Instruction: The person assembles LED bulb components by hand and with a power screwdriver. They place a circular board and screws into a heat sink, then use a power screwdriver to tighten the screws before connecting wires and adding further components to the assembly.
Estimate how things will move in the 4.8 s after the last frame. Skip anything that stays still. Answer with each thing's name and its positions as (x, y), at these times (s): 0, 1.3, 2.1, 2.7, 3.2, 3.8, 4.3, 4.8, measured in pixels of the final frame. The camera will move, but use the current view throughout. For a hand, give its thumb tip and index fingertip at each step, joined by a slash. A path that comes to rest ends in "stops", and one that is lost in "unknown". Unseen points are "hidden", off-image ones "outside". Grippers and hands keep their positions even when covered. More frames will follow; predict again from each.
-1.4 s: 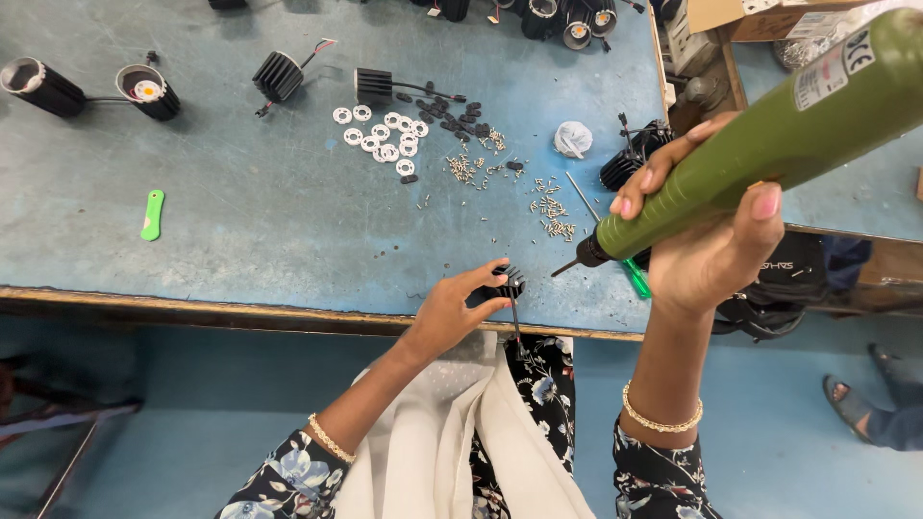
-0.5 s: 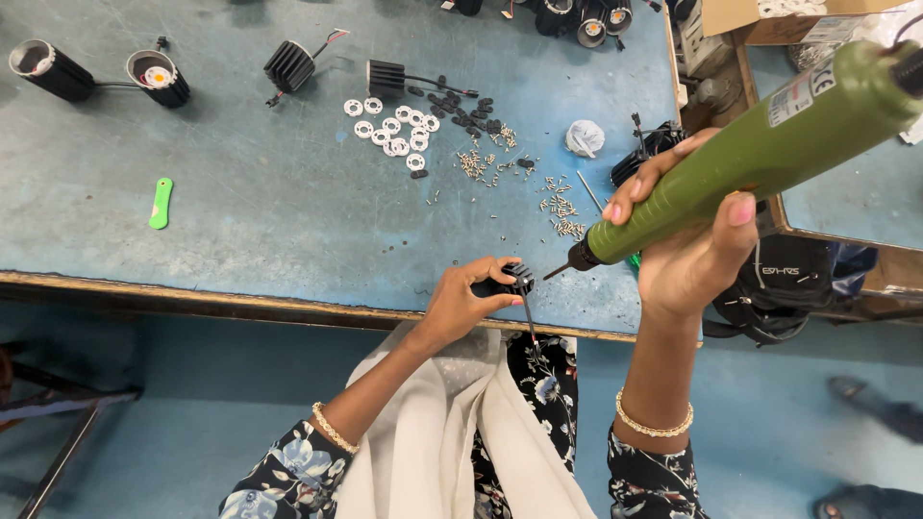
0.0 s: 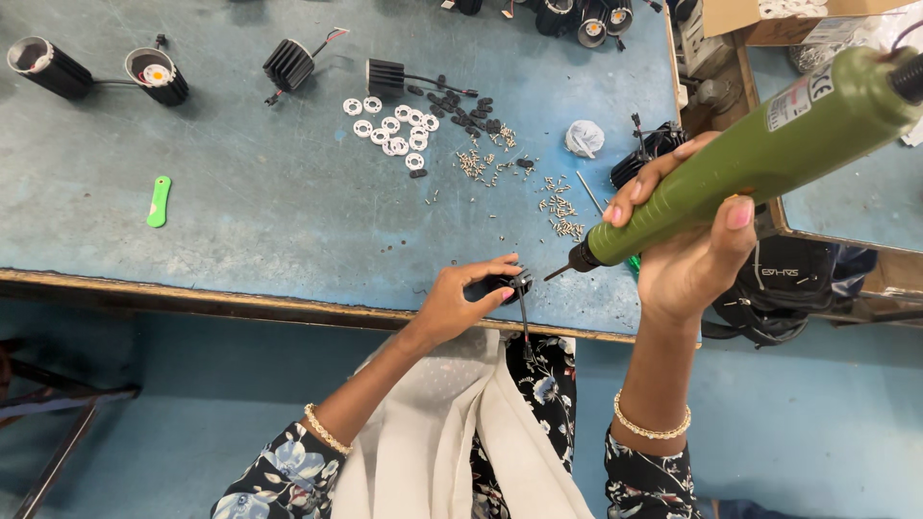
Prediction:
olive green power screwdriver: (750, 161) (762, 169) (744, 49) stops
green-handled manual screwdriver: (635, 261) hidden (630, 245) (674, 280) (637, 260) (614, 259) (602, 235) (590, 255)
right hand: (750, 206)/(679, 165) (749, 224)/(681, 163) (644, 283)/(662, 279) (758, 282)/(767, 261) (702, 245)/(710, 238) (647, 256)/(655, 242) (622, 208)/(610, 185) (682, 227)/(669, 256)

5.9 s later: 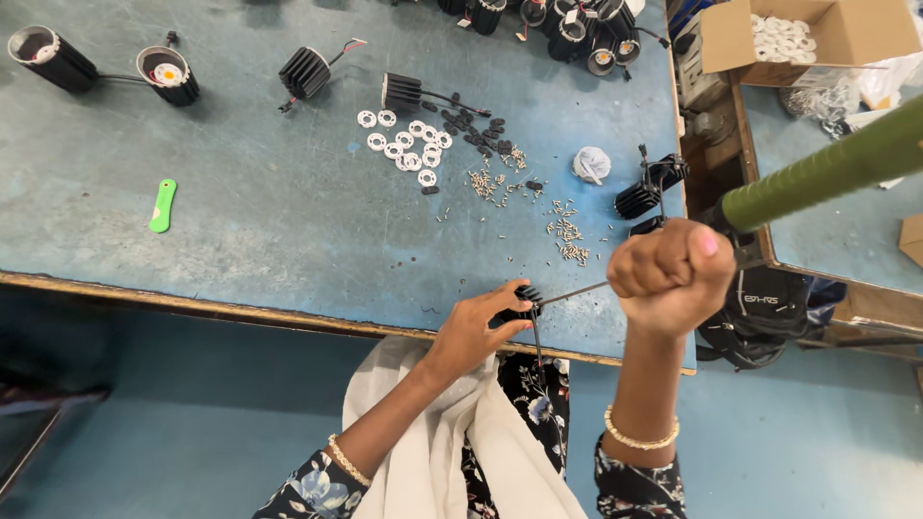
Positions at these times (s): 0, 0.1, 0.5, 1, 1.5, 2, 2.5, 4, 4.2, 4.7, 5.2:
green-handled manual screwdriver: (604, 284) (608, 284) (601, 285) (644, 279) (620, 278) (621, 282) (616, 266) (625, 253) (638, 272) (626, 288) (599, 288)
left hand: (528, 326)/(519, 306) (528, 327)/(520, 305) (527, 329)/(521, 290) (528, 329)/(521, 307) (530, 328)/(521, 308) (527, 329)/(517, 311) (527, 326)/(517, 308) (525, 328)/(522, 295) (525, 327)/(523, 282) (519, 309)/(517, 273) (516, 306)/(504, 279)
right hand: (714, 229)/(690, 271) (711, 232)/(695, 272) (707, 238)/(666, 274) (781, 229)/(721, 261) (735, 212)/(690, 249) (769, 232)/(710, 282) (740, 211)/(702, 257) (747, 172)/(698, 190) (766, 215)/(717, 225) (765, 233)/(707, 283) (719, 242)/(661, 281)

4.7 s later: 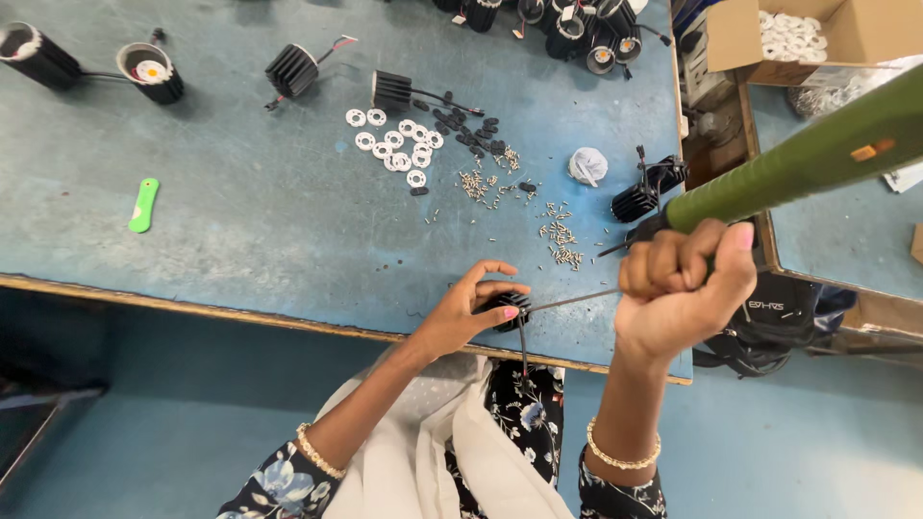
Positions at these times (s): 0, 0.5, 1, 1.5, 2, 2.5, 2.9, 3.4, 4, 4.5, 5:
green-handled manual screwdriver: (614, 291) (585, 292) (564, 301) (602, 278) (602, 268) (590, 286) (612, 269) (609, 280) (621, 276) (668, 352) (587, 356)
black finned heat sink with wire: (506, 308) (506, 308) (506, 309) (509, 310) (508, 309) (510, 302) (510, 307) (509, 312) (509, 315) (510, 319) (502, 331)
left hand: (512, 312)/(510, 276) (509, 309)/(498, 282) (512, 308)/(498, 282) (513, 307)/(501, 280) (514, 305)/(501, 278) (515, 301)/(501, 276) (515, 304)/(501, 277) (513, 306)/(501, 280) (512, 309)/(501, 282) (512, 310)/(507, 282) (520, 359)/(519, 299)
right hand: (752, 236)/(695, 287) (701, 245)/(647, 285) (655, 289)/(652, 307) (734, 233)/(675, 256) (699, 218)/(659, 256) (710, 253)/(671, 301) (698, 206)/(683, 231) (706, 220)/(693, 271) (720, 196)/(687, 237) (839, 351)/(809, 389) (567, 344)/(583, 352)

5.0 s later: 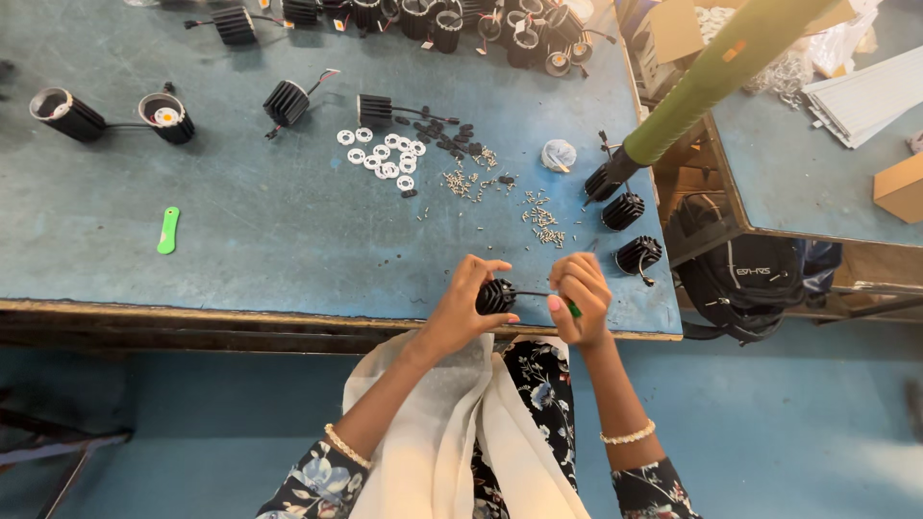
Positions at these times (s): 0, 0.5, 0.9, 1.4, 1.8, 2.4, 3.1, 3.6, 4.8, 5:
olive green power screwdriver: (714, 75) (714, 75) (714, 75) (714, 75) (714, 75) (714, 75) (714, 75) (714, 75) (610, 193) (601, 199)
green-handled manual screwdriver: (571, 303) (572, 272) (571, 267) (570, 257) stops
left hand: (515, 322)/(506, 267) (517, 329)/(509, 291) (515, 326)/(510, 293) (513, 317)/(512, 290) (511, 314)/(506, 290) (484, 225)/(486, 212) (487, 187)/(480, 186) (458, 281)/(463, 276) (537, 265)/(533, 234) (540, 265)/(534, 234)
right hand: (550, 293)/(568, 301) (539, 288)/(559, 301) (541, 292)/(557, 294) (504, 326)/(516, 288) (513, 332)/(510, 295) (501, 329)/(506, 291) (498, 318)/(507, 281) (533, 305)/(537, 270) (693, 231)/(674, 216) (684, 237)/(669, 226)

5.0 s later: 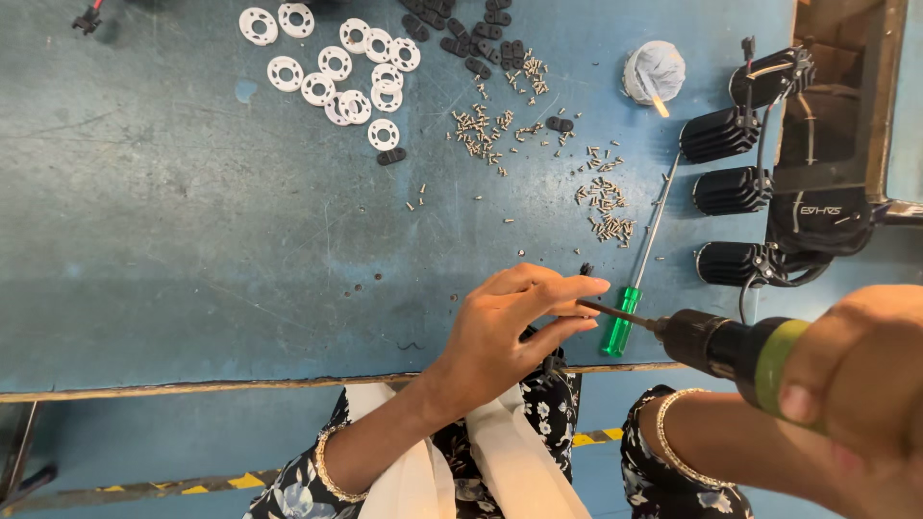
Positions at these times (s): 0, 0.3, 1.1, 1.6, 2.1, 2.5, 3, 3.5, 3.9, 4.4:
olive green power screwdriver: (800, 371) (786, 381) (783, 385) (810, 380) (779, 373) (796, 388) (767, 464) (721, 454) (686, 465) outside
black finned heat sink with wire: (539, 347) (539, 347) (539, 347) (539, 347) (527, 362) (530, 362) (532, 364) (527, 360) (526, 359) (531, 350)
small silver screw: hidden (570, 308) (563, 316) (574, 317) (574, 313) (584, 319) (568, 365) (552, 362) hidden hidden
left hand: (592, 330)/(599, 286) (577, 315)/(575, 270) (579, 324)/(574, 277) (571, 370)/(557, 291) (545, 395)/(544, 352) (548, 395)/(547, 351) (548, 391)/(544, 351) (544, 389)/(545, 353) (546, 387)/(545, 354) (540, 393)/(544, 346)
right hand: outside/(885, 403) (918, 477)/(892, 413) (884, 480)/(897, 453) outside (881, 470)/(910, 458) (882, 477)/(902, 468) outside outside outside outside/(804, 463)

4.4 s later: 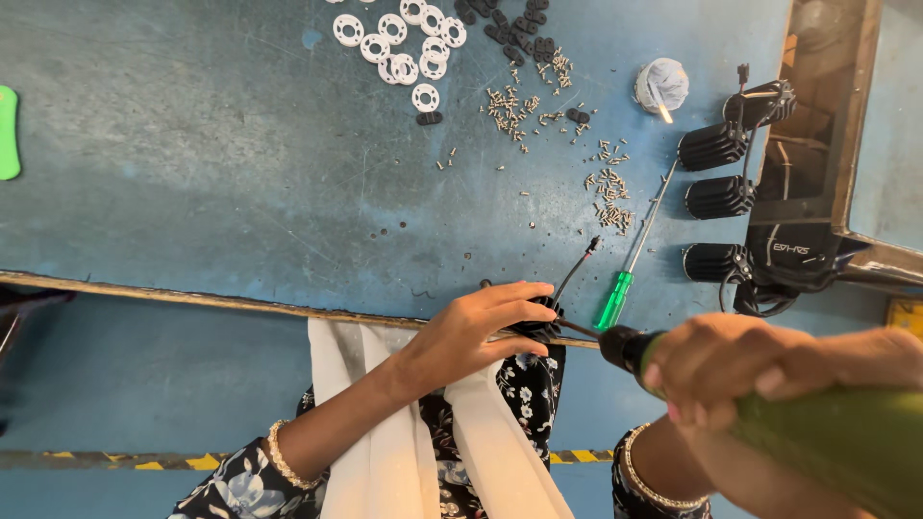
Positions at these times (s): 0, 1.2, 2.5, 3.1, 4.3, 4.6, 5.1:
olive green power screwdriver: (786, 411) outside outside (922, 358) outside outside outside
left hand: (541, 357)/(549, 316) (541, 345)/(538, 305) (547, 343)/(541, 285) (551, 335)/(543, 277) (549, 334)/(552, 269) stops
right hand: (859, 500)/(772, 384) outside/(738, 334) outside/(806, 343) outside/(864, 340) outside/(813, 310) (758, 263)/(793, 286) (912, 336)/outside

